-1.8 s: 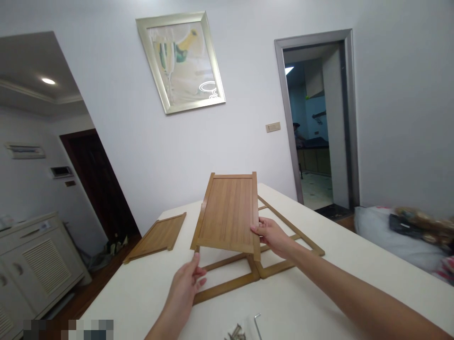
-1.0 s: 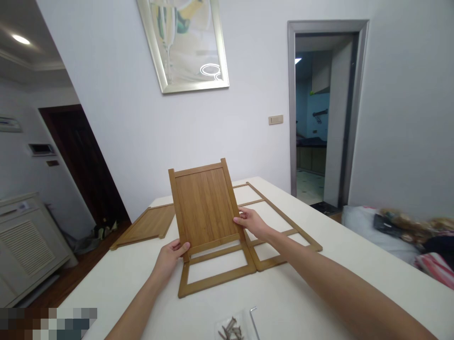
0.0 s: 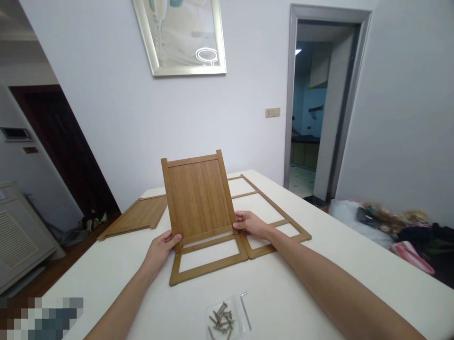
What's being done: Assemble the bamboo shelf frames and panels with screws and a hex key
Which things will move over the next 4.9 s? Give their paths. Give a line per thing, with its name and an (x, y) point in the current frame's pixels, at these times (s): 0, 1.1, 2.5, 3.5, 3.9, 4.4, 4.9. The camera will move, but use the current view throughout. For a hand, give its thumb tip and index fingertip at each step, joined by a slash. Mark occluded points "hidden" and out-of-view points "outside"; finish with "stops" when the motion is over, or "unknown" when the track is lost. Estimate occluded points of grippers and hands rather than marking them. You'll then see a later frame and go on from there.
metal screw: hidden hidden hidden (224, 280) (221, 308) hidden hidden

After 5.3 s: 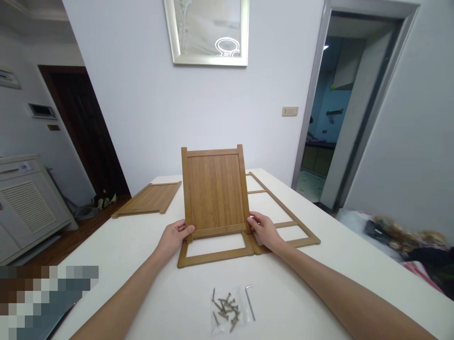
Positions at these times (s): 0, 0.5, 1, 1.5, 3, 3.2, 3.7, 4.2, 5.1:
solid bamboo shelf panel: (216, 192) (215, 193) (215, 204) (215, 213) (216, 215) (215, 215) (221, 204) (215, 165) (213, 167)
left hand: (196, 225)/(197, 223) (197, 225)/(197, 223) (197, 226)/(195, 229) (194, 227)/(192, 233) (194, 217)/(187, 225) (193, 219)/(188, 223) (199, 207)/(198, 208) (191, 190)/(185, 179) (195, 184)/(192, 180)
right hand: (248, 217)/(244, 215) (248, 221)/(244, 214) (246, 225)/(242, 224) (245, 225)/(246, 232) (240, 228)/(245, 232) (239, 230)/(246, 234) (250, 216)/(251, 213) (240, 192)/(240, 192) (231, 183)/(231, 186)

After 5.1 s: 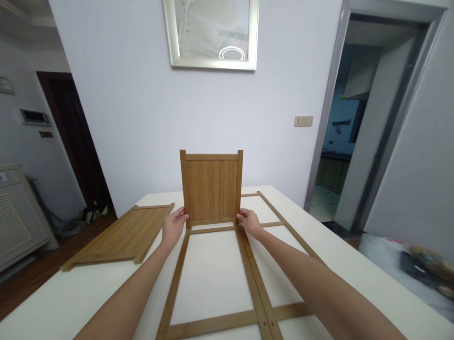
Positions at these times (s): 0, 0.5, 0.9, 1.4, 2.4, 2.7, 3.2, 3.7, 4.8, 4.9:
solid bamboo shelf panel: (212, 190) (210, 190) (210, 190) (210, 191) (206, 213) (204, 236) (203, 245) (208, 245) (299, 235) (299, 237)
left hand: (187, 214)/(184, 207) (188, 222)/(189, 218) (189, 223)/(191, 221) (189, 223)/(191, 221) (169, 273)/(175, 266) (156, 314)/(165, 296) (154, 331)/(164, 312) (166, 332)/(172, 319) (278, 318)/(273, 322) (278, 318)/(273, 322)
right hand: (236, 214)/(236, 217) (237, 217)/(233, 215) (238, 217)/(232, 213) (238, 217)/(232, 213) (252, 260)/(249, 264) (260, 297)/(255, 300) (266, 315)/(254, 309) (276, 308)/(272, 312) (367, 300)/(352, 291) (368, 301)/(352, 292)

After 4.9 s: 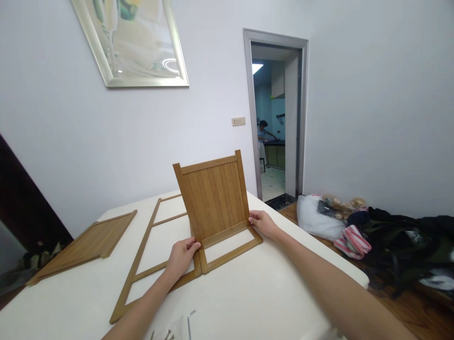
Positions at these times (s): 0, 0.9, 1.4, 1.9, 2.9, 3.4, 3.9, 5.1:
solid bamboo shelf panel: (214, 198) (205, 177) (204, 170) (204, 174) stops
left hand: (200, 241)/(201, 246) (192, 213)/(195, 214) (192, 200)/(194, 201) (192, 200)/(193, 203) (191, 204)/(191, 203) stops
right hand: (247, 219)/(244, 219) (236, 197)/(232, 197) (230, 188)/(226, 187) (224, 189)/(224, 188) stops

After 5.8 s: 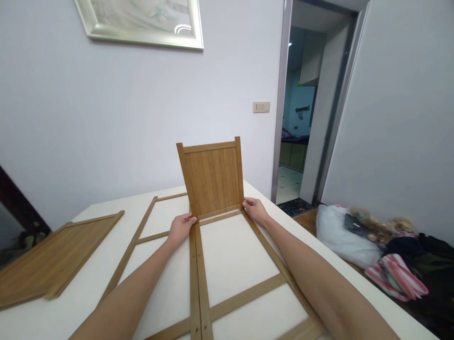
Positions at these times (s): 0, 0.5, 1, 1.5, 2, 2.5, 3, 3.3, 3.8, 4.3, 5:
solid bamboo shelf panel: (213, 179) (209, 181) (157, 220) (103, 279) (122, 263) (125, 264) (122, 266) (125, 263) (124, 265) (122, 266) (190, 260)
bamboo ladder-style side frame: (228, 238) (228, 238) (228, 238) (228, 238) (239, 243) (258, 232) (259, 227) (260, 232) (266, 236) (276, 255) (272, 278)
left hand: (196, 217)/(197, 218) (184, 232)/(187, 237) (99, 305)/(106, 309) outside outside outside outside outside unknown
right hand: (242, 202)/(238, 200) (244, 210)/(240, 209) (217, 266)/(213, 265) (182, 326)/(182, 321) (219, 313)/(224, 277) (274, 285)/(277, 251) (277, 268)/(277, 243) (278, 270)/(276, 245) (282, 262)/(284, 241) (276, 276)/(279, 252) (249, 267)/(243, 250)

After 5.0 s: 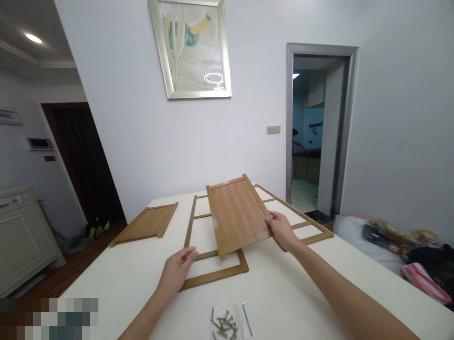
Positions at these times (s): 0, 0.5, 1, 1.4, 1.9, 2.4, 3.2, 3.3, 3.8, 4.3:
solid bamboo shelf panel: (237, 213) (250, 218) (262, 223) (272, 227) stops
bamboo ladder-style side frame: (210, 232) (210, 232) (208, 232) (207, 232) (205, 229) (206, 219) (191, 218) (188, 218) (195, 223) (181, 220)
left hand: (195, 251)/(194, 250) (186, 262)/(179, 268) (177, 264)/(175, 271) (177, 264)/(175, 271) (177, 250)/(174, 251) (199, 247)/(199, 246) (188, 250)/(185, 249) (186, 251)/(182, 249) (195, 259)/(197, 248) (171, 247)/(173, 236)

